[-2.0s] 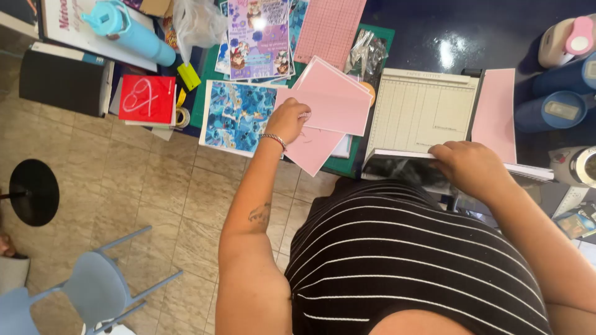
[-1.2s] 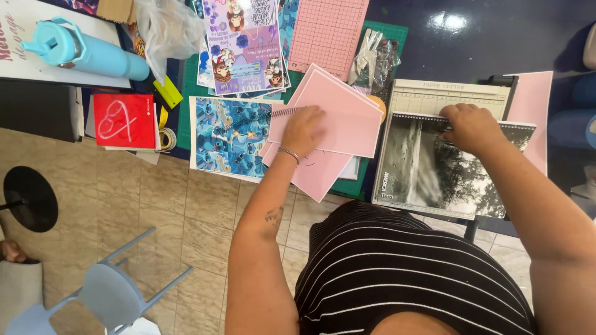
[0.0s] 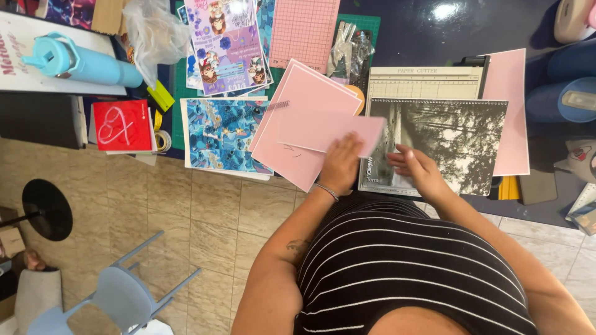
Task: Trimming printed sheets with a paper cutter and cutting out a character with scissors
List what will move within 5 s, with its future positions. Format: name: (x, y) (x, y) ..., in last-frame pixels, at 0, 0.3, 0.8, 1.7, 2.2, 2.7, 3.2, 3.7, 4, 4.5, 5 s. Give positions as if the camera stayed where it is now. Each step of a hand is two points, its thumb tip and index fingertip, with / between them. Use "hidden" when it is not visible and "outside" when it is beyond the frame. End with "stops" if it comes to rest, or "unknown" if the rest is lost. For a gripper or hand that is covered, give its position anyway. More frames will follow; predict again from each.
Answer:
long pink adhesive paper strip: (331, 133) (382, 153) (476, 166) (457, 239) (501, 223) (504, 226) (503, 228) (506, 234) (504, 236) (500, 240) (501, 243)
left hand: (357, 156)/(364, 142) (359, 160)/(340, 138) (374, 150)/(382, 136) (427, 227)/(461, 209) (429, 239)/(478, 240) (437, 249)/(487, 249) (436, 256)/(490, 259) (435, 260)/(489, 265) (435, 261)/(485, 268) (434, 269)/(486, 276) (434, 272)/(484, 275)
right hand: (410, 151)/(396, 148) (422, 163)/(420, 149) (561, 163)/(582, 143) (464, 223)/(473, 234) (476, 244)/(484, 259) (476, 246)/(483, 260) (473, 249)/(480, 264) (470, 252)/(477, 267) (473, 254)/(479, 268) (470, 257)/(477, 272) (471, 260)/(477, 276)

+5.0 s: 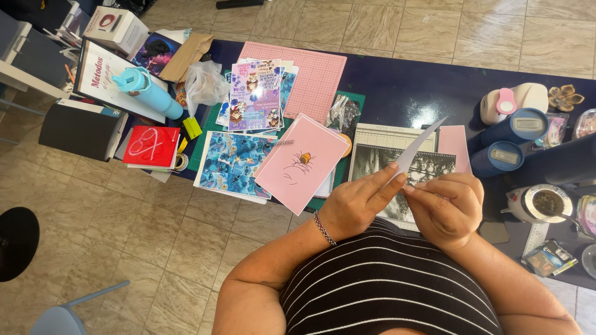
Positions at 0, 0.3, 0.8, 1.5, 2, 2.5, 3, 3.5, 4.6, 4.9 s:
long pink adhesive paper strip: (415, 148) (414, 150) (414, 150) (418, 149) (418, 148) (409, 152) (409, 155) (408, 156) (381, 196) (380, 182)
white backing paper: hidden hidden hidden hidden hidden hidden hidden hidden (391, 187) (368, 172)
left hand: (383, 190)/(410, 174) (383, 191)/(409, 176) (383, 191)/(408, 176) (387, 189)/(411, 172) (385, 187)/(410, 171) (382, 186)/(408, 171) (383, 189)/(402, 177) (383, 189)/(403, 176) (385, 174)/(387, 179) (348, 153)/(351, 158)
right hand: (406, 179)/(410, 190) (405, 182)/(409, 192) (404, 182)/(406, 191) (407, 181)/(411, 190) (406, 181)/(411, 190) (405, 179)/(409, 187) (409, 179)/(409, 187) (412, 179)/(408, 187) (400, 187)/(396, 188) (405, 198)/(402, 199)

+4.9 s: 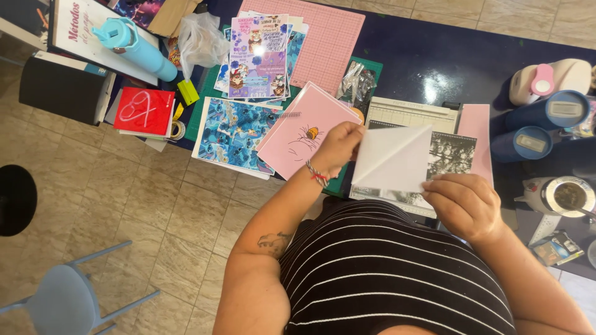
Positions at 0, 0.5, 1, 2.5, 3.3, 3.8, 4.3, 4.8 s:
long pink adhesive paper strip: (402, 172) (467, 178) (540, 184) (407, 174) (422, 159) (418, 155) (420, 156) (424, 157)
white backing paper: (380, 151) (343, 177) (302, 114) stops
left hand: (362, 130)/(365, 137) (322, 140)/(329, 144) (282, 116)/(264, 102) (347, 153)/(344, 151) (366, 142)/(363, 143) (362, 142)/(360, 141) (364, 141)/(361, 141) (367, 140)/(365, 140)

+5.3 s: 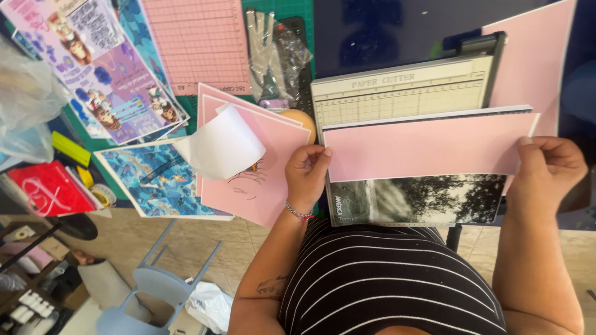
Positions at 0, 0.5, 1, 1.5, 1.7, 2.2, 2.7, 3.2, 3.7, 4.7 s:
right hand: (524, 140)/(531, 143) (522, 141)/(529, 143) (522, 140)/(527, 143) (523, 141)/(528, 143) (521, 137)/(526, 141) (518, 138)/(520, 142) (517, 137)/(520, 142) (517, 138)/(519, 143) (518, 138)/(524, 141) (520, 138)/(525, 142)

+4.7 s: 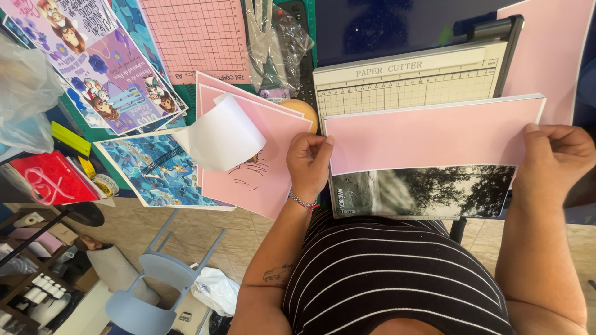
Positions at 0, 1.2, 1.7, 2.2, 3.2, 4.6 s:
long pink adhesive paper strip: (430, 136) (431, 135) (421, 138) (421, 138) (419, 138) (416, 137)
right hand: (532, 128)/(536, 132) (537, 130)/(544, 134) (503, 128)/(493, 136) (532, 127)/(538, 129) (528, 128)/(530, 131) (524, 123)/(525, 128)

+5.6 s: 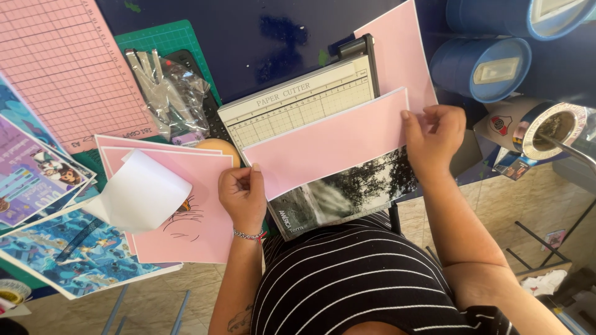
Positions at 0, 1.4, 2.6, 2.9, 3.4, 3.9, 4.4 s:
long pink adhesive paper strip: (331, 143) (336, 139) (344, 148) (336, 145) (340, 137) (338, 172) (338, 172)
white backing paper: (142, 192) (142, 192) (142, 192) (142, 192) (142, 192) (162, 199) (389, 263)
left hand: (253, 168)/(250, 173) (255, 162)/(253, 169) (308, 165)/(249, 137) (308, 165)/(248, 138) (298, 160)/(248, 137) (180, 218)/(150, 219) (293, 281)/(287, 252)
right hand: (404, 112)/(421, 111) (408, 103)/(411, 112) (310, 166)/(307, 141) (382, 124)/(405, 92) (418, 66)/(416, 78) (251, 278)/(235, 211) (381, 245)/(398, 252)

